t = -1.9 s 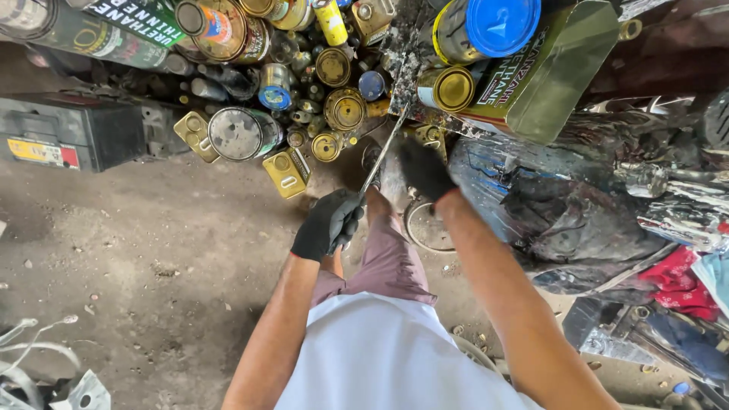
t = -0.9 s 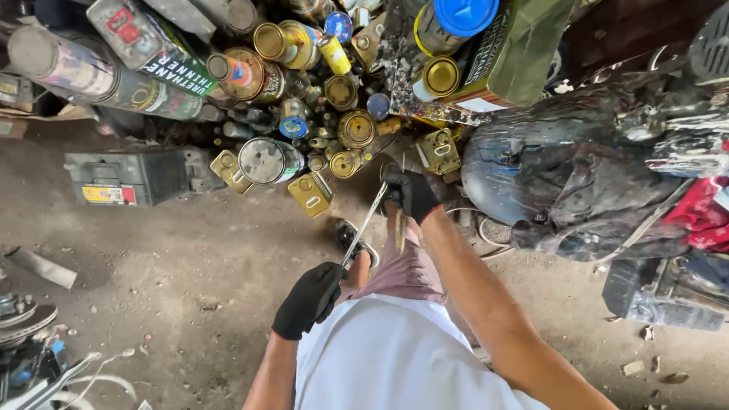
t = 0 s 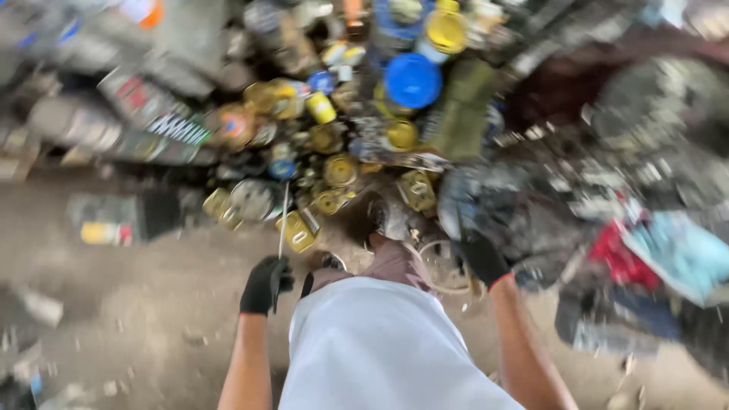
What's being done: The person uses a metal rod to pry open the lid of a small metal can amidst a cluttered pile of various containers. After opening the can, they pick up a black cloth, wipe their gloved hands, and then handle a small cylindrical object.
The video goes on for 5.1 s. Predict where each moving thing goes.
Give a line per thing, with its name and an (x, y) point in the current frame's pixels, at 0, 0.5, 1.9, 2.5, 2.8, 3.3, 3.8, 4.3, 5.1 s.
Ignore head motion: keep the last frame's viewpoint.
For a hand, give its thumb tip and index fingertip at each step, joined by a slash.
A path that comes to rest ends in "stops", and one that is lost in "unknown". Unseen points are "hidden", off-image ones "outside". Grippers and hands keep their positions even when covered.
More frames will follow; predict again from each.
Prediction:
long metal stirring rod: (281, 237) (273, 254) (149, 302) (305, 198) (395, 215) (564, 239) (572, 154) (518, 134) (503, 144)
wooden-handled tool: (469, 273) (305, 215) (123, 87) (136, 115) stops
left hand: (283, 261)/(287, 259) (263, 306)/(262, 290) (162, 354)/(171, 342) (248, 246)/(254, 230) (352, 247)/(350, 241) (444, 251)/(446, 248) (393, 228)/(389, 221) (446, 175)/(434, 177) (434, 181)/(428, 184)
right hand: (449, 242)/(456, 244) (285, 193)/(290, 203) (135, 111)/(136, 99) (282, 217)/(282, 213) (403, 210)/(391, 195) (711, 229)/(670, 232) (553, 151)/(546, 147) (511, 132)/(508, 126) (499, 142)/(492, 136)

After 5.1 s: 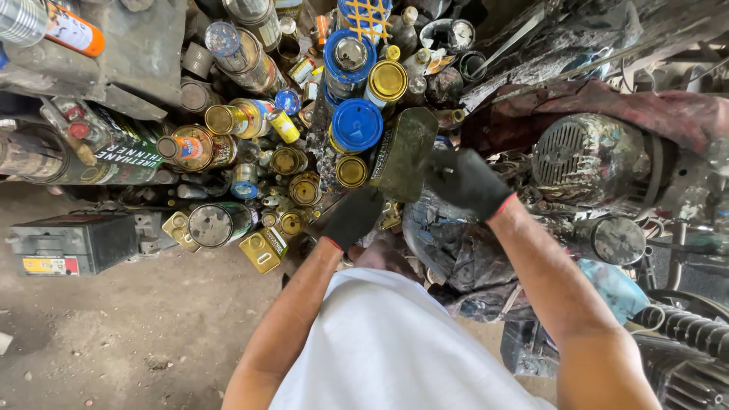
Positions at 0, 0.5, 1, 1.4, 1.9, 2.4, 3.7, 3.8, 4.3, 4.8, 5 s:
long metal stirring rod: (433, 169) (425, 168) (435, 147) (434, 150) (422, 170) (432, 151) (421, 160) (427, 145) (422, 157) (429, 148) (423, 158)

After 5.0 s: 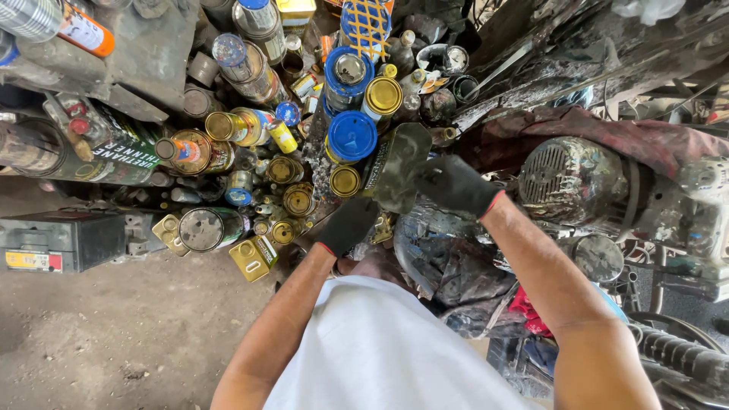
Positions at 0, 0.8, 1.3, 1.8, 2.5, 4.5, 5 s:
long metal stirring rod: (423, 172) (420, 169) (430, 154) (423, 167) (424, 169) (449, 106) (449, 106)

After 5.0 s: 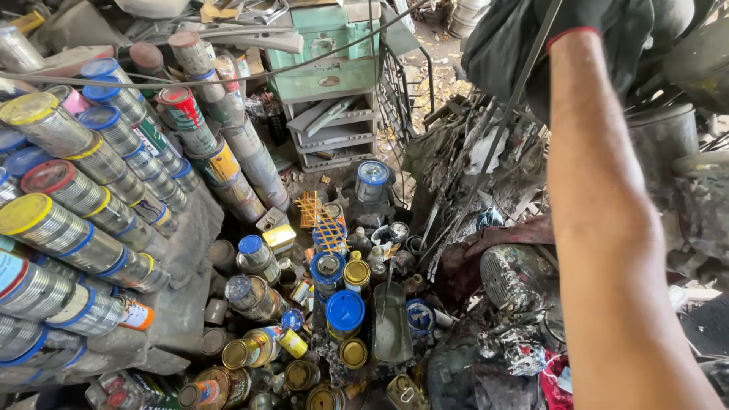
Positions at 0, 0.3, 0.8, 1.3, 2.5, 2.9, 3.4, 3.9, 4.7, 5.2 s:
black cloth bag with straps: hidden hidden (548, 325) outside outside outside outside outside outside outside

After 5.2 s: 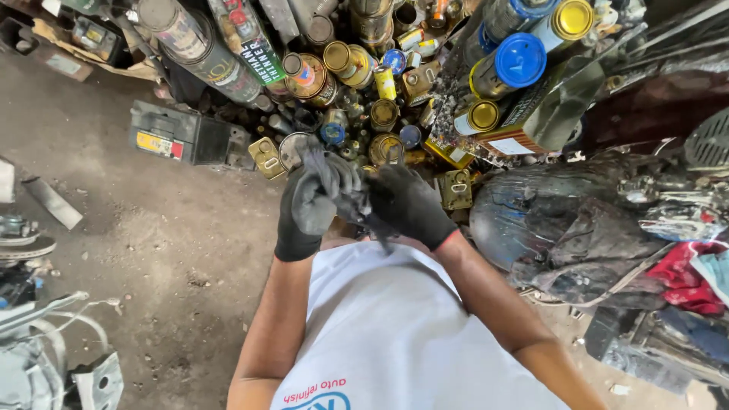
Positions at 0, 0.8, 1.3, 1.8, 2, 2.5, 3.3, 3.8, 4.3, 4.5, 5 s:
black cloth bag with straps: (344, 191) (393, 205) (381, 186) (377, 179) (385, 177) (389, 187) (596, 292) outside outside outside outside
left hand: (316, 171)/(331, 188) (360, 185)/(364, 184) (347, 192)/(354, 171) (342, 179)/(346, 166) (360, 182)/(362, 177) (369, 163)/(378, 153) (609, 292)/(619, 290) outside outside outside outside
right hand: (376, 204)/(378, 171) (415, 173)/(412, 165) (391, 232)/(381, 213) (443, 218)/(448, 195) (379, 205)/(399, 177) (398, 238)/(391, 203) (582, 311)/(612, 297) (704, 312)/outside outside outside (727, 349)/outside

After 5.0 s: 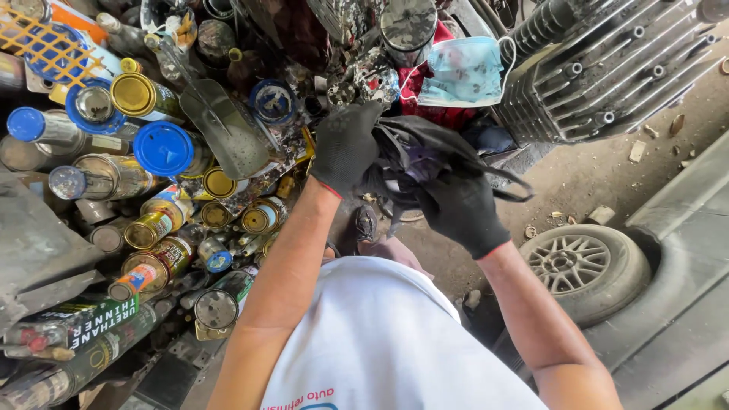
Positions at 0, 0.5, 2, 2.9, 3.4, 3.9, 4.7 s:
black cloth bag with straps: (419, 159) (398, 155) (380, 152) (384, 154) (353, 164) (367, 165) (399, 147)
small whitish cylindrical object: hidden hidden (365, 182) (361, 162) (360, 152) (370, 145) hidden
left hand: (365, 127)/(377, 108) (355, 170)/(340, 111) (305, 174)/(314, 152) (322, 155)/(330, 150) (286, 132)/(300, 129) (319, 144)/(326, 137) (387, 132)/(381, 107)
right hand: (414, 188)/(410, 168) (397, 172)/(401, 144) (379, 198)/(379, 186) (332, 176)/(340, 171) (371, 158)/(363, 145) (361, 154)/(354, 130) (390, 203)/(380, 192)

